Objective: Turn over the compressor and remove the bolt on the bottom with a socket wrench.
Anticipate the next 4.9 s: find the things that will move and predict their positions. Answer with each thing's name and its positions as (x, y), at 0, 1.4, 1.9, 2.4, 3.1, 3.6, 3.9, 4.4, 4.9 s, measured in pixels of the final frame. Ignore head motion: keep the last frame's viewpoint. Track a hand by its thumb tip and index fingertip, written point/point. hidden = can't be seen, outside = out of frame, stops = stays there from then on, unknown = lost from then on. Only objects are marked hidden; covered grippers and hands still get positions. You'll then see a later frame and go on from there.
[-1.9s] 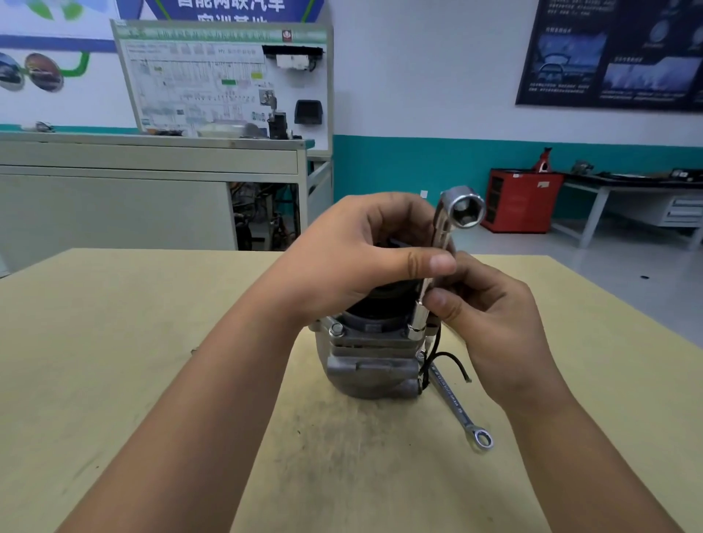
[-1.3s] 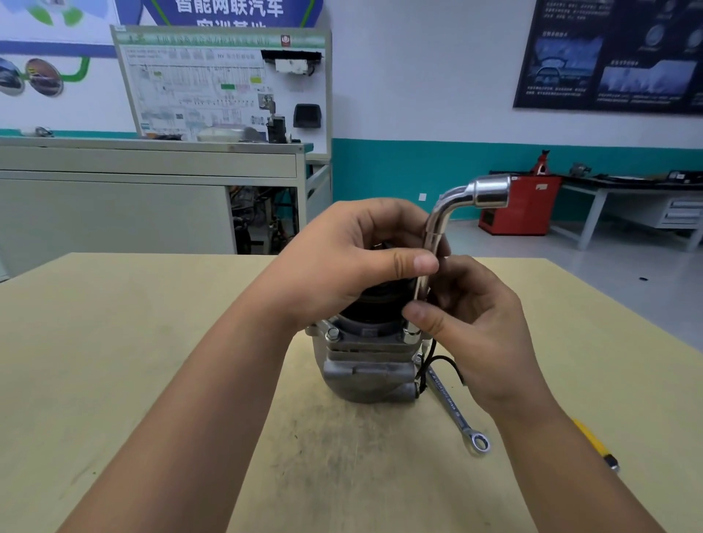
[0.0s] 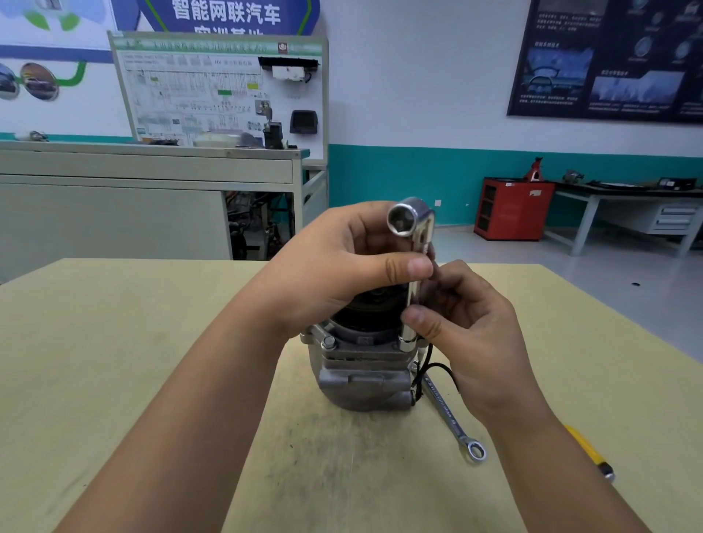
chrome L-shaped socket wrench: (418, 262) (415, 246) (412, 249) (415, 261) (417, 250) (417, 246) (418, 247) (415, 255) (418, 255)
left hand: (430, 272)/(431, 258) (431, 266)/(440, 254) (422, 263)/(433, 259) (440, 270)/(411, 258) (427, 262)/(449, 250) (433, 271)/(437, 246) (420, 258)/(450, 238) (436, 271)/(436, 254) (419, 254)/(456, 245)
right hand: (401, 323)/(407, 300) (401, 312)/(400, 295) (407, 304)/(394, 280) (396, 320)/(402, 295) (404, 302)/(392, 283) (394, 316)/(402, 294) (404, 305)/(395, 291) (399, 318)/(401, 297) (402, 305)/(393, 287)

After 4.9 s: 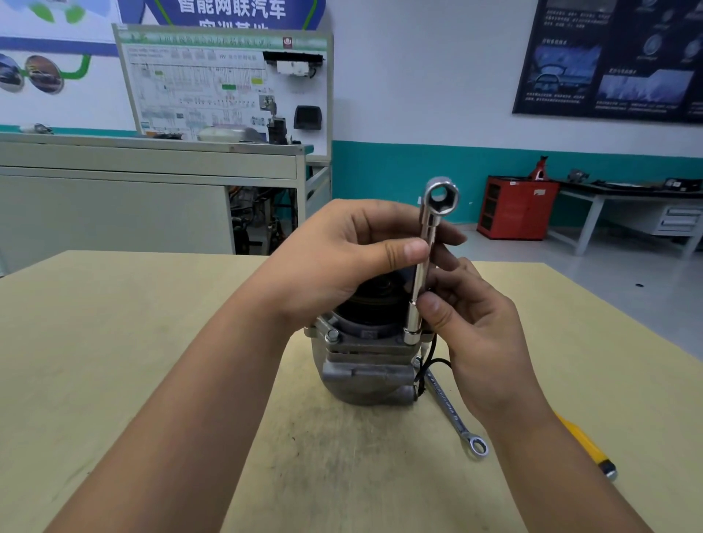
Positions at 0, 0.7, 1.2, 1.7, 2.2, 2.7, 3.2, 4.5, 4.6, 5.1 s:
left hand: (427, 247)/(465, 237) (437, 264)/(455, 246) (440, 270)/(447, 259) (435, 262)/(461, 244) (439, 262)/(448, 253) (433, 251)/(462, 239) (439, 264)/(443, 252) (443, 257)/(457, 249) (436, 255)/(465, 242) (440, 269)/(436, 257)
right hand: (407, 299)/(399, 280) (408, 304)/(403, 283) (412, 298)/(400, 272) (412, 296)/(402, 271) (403, 307)/(398, 275) (414, 294)/(396, 279) (406, 314)/(412, 293) (410, 304)/(407, 288) (411, 302)/(405, 279) (408, 301)/(405, 281)

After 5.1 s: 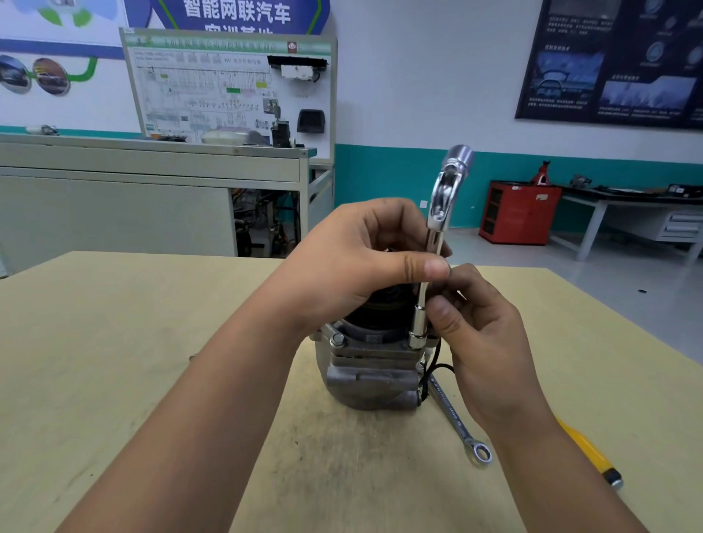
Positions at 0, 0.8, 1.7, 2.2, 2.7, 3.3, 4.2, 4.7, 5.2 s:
left hand: (446, 275)/(443, 263) (443, 267)/(464, 257) (446, 274)/(456, 261) (450, 282)/(434, 263) (451, 279)/(435, 254) (438, 256)/(472, 243) (439, 262)/(463, 239) (443, 277)/(423, 252) (433, 255)/(456, 247)
right hand: (413, 306)/(410, 286) (405, 306)/(406, 275) (431, 294)/(403, 277) (410, 312)/(410, 290) (417, 298)/(409, 286) (415, 302)/(405, 274) (413, 309)/(408, 290) (398, 321)/(411, 295) (412, 304)/(404, 278)

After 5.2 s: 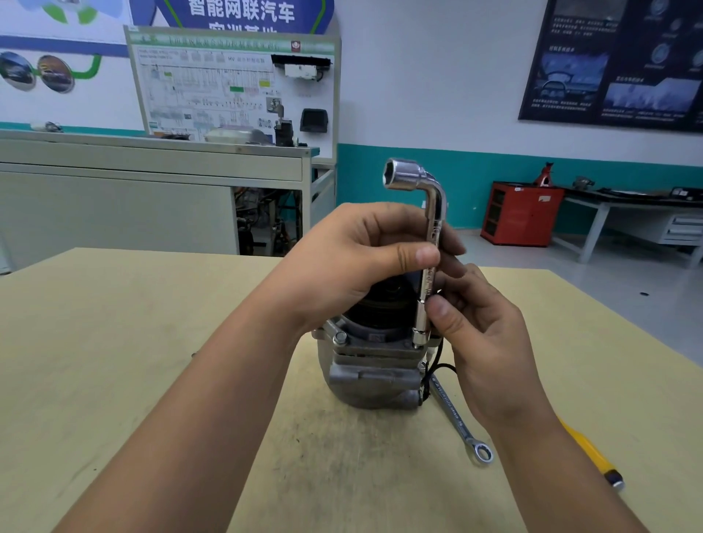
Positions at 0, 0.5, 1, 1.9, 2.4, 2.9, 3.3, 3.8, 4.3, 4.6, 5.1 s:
chrome L-shaped socket wrench: (432, 244) (428, 247) (431, 244) (443, 240) (440, 246) (443, 246) (442, 242) (447, 237) (439, 243) (445, 239) (450, 235)
left hand: (437, 255)/(460, 247) (445, 271)/(441, 255) (436, 242)/(467, 248) (445, 262)/(470, 248) (450, 275)/(444, 251) (452, 261)/(480, 252) (458, 273)/(463, 258) (447, 258)/(475, 252) (454, 275)/(436, 259) (454, 257)/(466, 252) (449, 260)/(474, 256)
right hand: (415, 303)/(408, 277) (414, 308)/(414, 293) (417, 299)/(412, 281) (414, 310)/(406, 292) (410, 316)/(408, 288) (417, 307)/(410, 283) (411, 318)/(419, 286) (424, 295)/(409, 274) (412, 312)/(417, 288) (421, 298)/(410, 282) (414, 311)/(413, 278)

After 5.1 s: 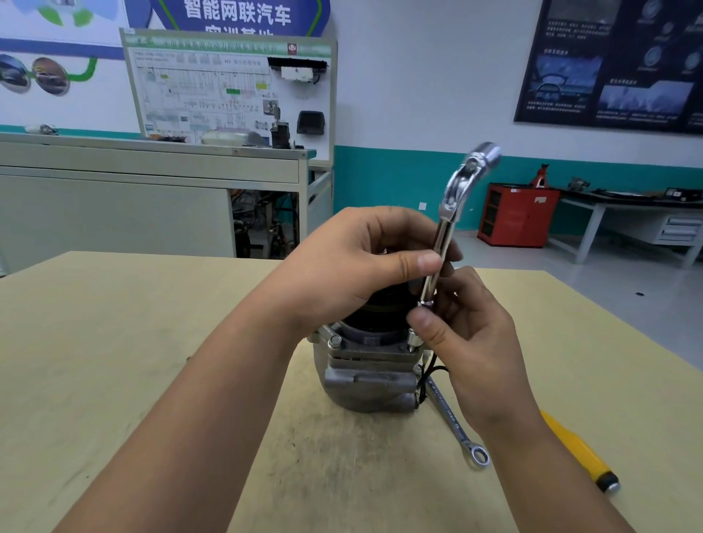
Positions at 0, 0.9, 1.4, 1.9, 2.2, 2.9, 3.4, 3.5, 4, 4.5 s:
chrome L-shaped socket wrench: (443, 238) (437, 243) (443, 240) (437, 244) (437, 245) (441, 240) (437, 239) (437, 239) (439, 241) (483, 238)
left hand: (443, 263)/(467, 259) (448, 268)/(458, 258) (440, 258)/(471, 242) (453, 273)/(453, 255) (454, 274)/(459, 258) (459, 274)/(459, 258) (456, 270)/(466, 259) (457, 267)/(466, 255) (457, 273)/(475, 254) (453, 266)/(470, 247)
right hand: (407, 315)/(406, 281) (408, 305)/(406, 281) (419, 300)/(403, 285) (415, 314)/(416, 285) (412, 308)/(409, 288) (409, 307)/(399, 282) (405, 306)/(412, 281) (399, 310)/(414, 287) (417, 300)/(417, 279) (440, 286)/(433, 276)

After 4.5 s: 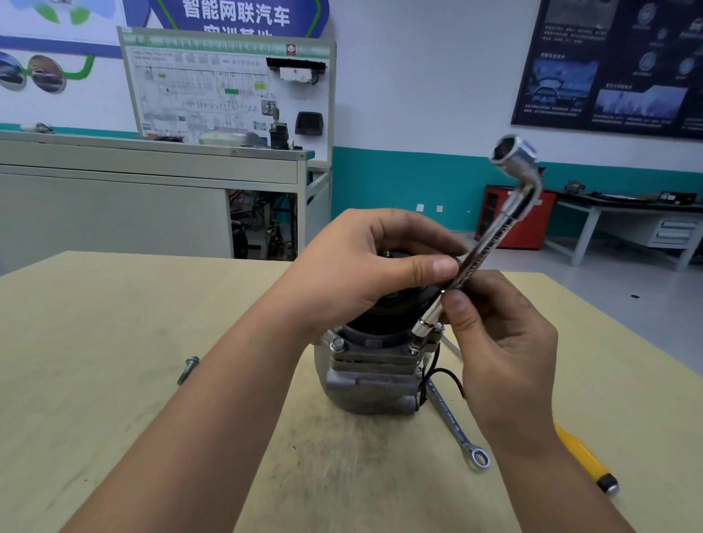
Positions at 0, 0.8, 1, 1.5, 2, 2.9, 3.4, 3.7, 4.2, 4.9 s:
chrome L-shaped socket wrench: (487, 242) (536, 261) (537, 260) (532, 260) (508, 268) (506, 267) (542, 259) (502, 251) (468, 254) (463, 245)
silver hex bolt: (414, 347) (416, 345) (419, 348) (421, 336) (330, 318) (243, 378) (210, 401) (210, 401) (210, 401) hidden
left hand: (457, 270)/(474, 251) (419, 352)/(446, 324) (410, 338)/(437, 323) (422, 332)/(443, 317) (348, 331)/(346, 307) (220, 392)/(197, 383) (267, 294)/(239, 317) (418, 323)/(352, 236) (403, 352)/(314, 260) (478, 237)/(486, 242)
right hand: (444, 289)/(437, 279) (504, 279)/(477, 289) (502, 277)/(476, 289) (496, 280)/(471, 292) (479, 287)/(453, 300) (478, 288)/(451, 302) (504, 278)/(486, 294) (461, 284)/(459, 298) (437, 287)/(443, 297) (433, 300)/(443, 314)

